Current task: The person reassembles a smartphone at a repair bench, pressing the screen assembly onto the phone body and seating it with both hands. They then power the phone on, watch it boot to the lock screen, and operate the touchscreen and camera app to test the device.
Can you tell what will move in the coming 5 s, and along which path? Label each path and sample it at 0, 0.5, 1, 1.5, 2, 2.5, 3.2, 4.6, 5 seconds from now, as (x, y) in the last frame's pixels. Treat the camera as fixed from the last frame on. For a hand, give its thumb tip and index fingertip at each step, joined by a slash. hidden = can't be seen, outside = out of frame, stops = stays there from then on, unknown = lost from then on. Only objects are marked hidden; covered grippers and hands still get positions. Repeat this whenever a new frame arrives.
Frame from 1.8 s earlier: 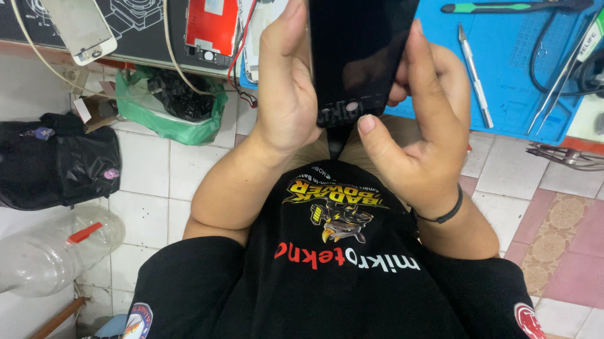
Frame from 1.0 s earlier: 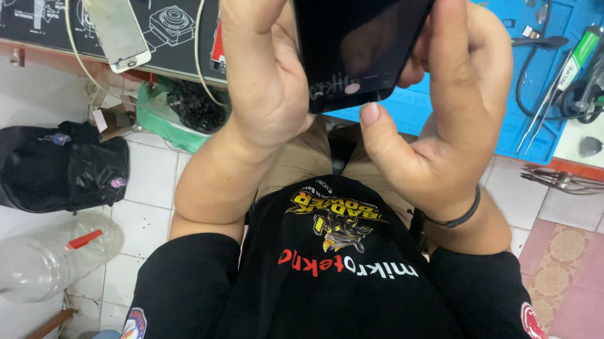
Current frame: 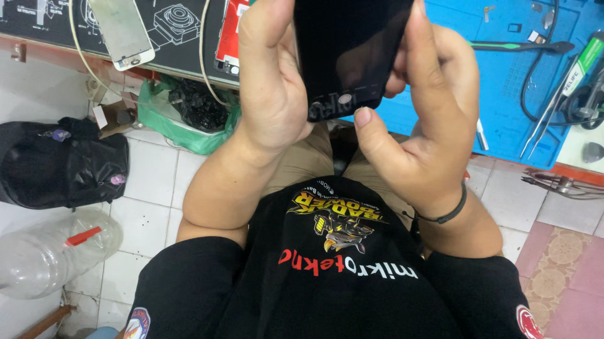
black-screen smartphone with silver back: (347, 42) (347, 48) (352, 52) (353, 53) (354, 55) (356, 56) (353, 52) (361, 48) (366, 49)
left hand: (271, 2)/(361, 20) (281, 1)/(380, 31) (288, 8)/(384, 40) (288, 8)/(380, 39) (292, 12)/(381, 41) (293, 11)/(382, 42) (277, 2)/(380, 30) outside/(393, 30) outside/(398, 30)
right hand: (365, 111)/(422, 35) (366, 113)/(406, 39) (380, 115)/(409, 46) (372, 114)/(405, 49) (376, 109)/(405, 50) (377, 111)/(405, 53) (375, 109)/(418, 43) (418, 89)/(455, 6) (430, 86)/(451, 37)

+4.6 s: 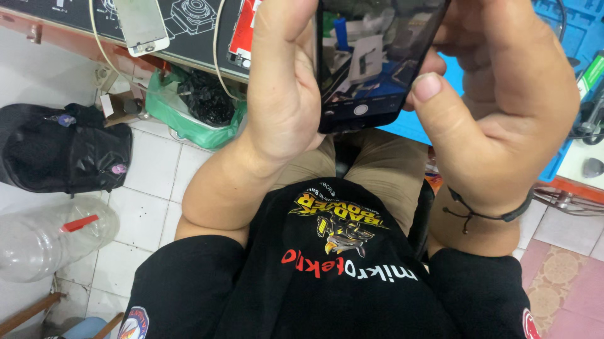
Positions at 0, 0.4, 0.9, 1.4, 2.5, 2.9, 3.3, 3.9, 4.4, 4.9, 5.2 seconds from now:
black-screen smartphone with silver back: (373, 45) (377, 46) (377, 31) (382, 19) (408, 32) (411, 38) (416, 39) (411, 44) (408, 43) (440, 34) (461, 36)
left hand: outside/(405, 30) outside/(410, 30) outside outside outside/(436, 12) (405, 9)/(433, 11) (413, 25)/(439, 16) outside/(443, 26) outside/(440, 33) (425, 74)/(437, 12) (434, 95)/(443, 14)
right hand: (425, 90)/(466, 10) (437, 87)/(461, 40) (450, 50)/(450, 34) (451, 17)/(443, 16) outside (493, 15)/outside (514, 11)/outside (517, 11)/outside (512, 14)/outside (476, 47)/outside (458, 73)/outside

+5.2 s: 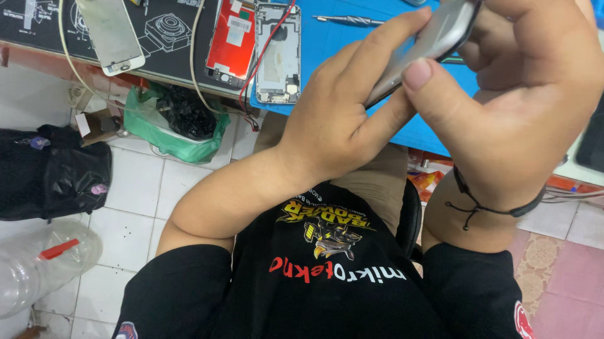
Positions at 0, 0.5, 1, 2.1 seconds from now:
black-screen smartphone with silver back: (427, 45) (430, 48) (420, 48) (372, 58)
left hand: (407, 99)/(408, 25) (408, 98)/(410, 27) (399, 96)/(404, 30) (331, 32)/(389, 47)
right hand: (426, 79)/(464, 5) (419, 75)/(450, 13) (408, 80)/(438, 15) (387, 121)/(460, 25)

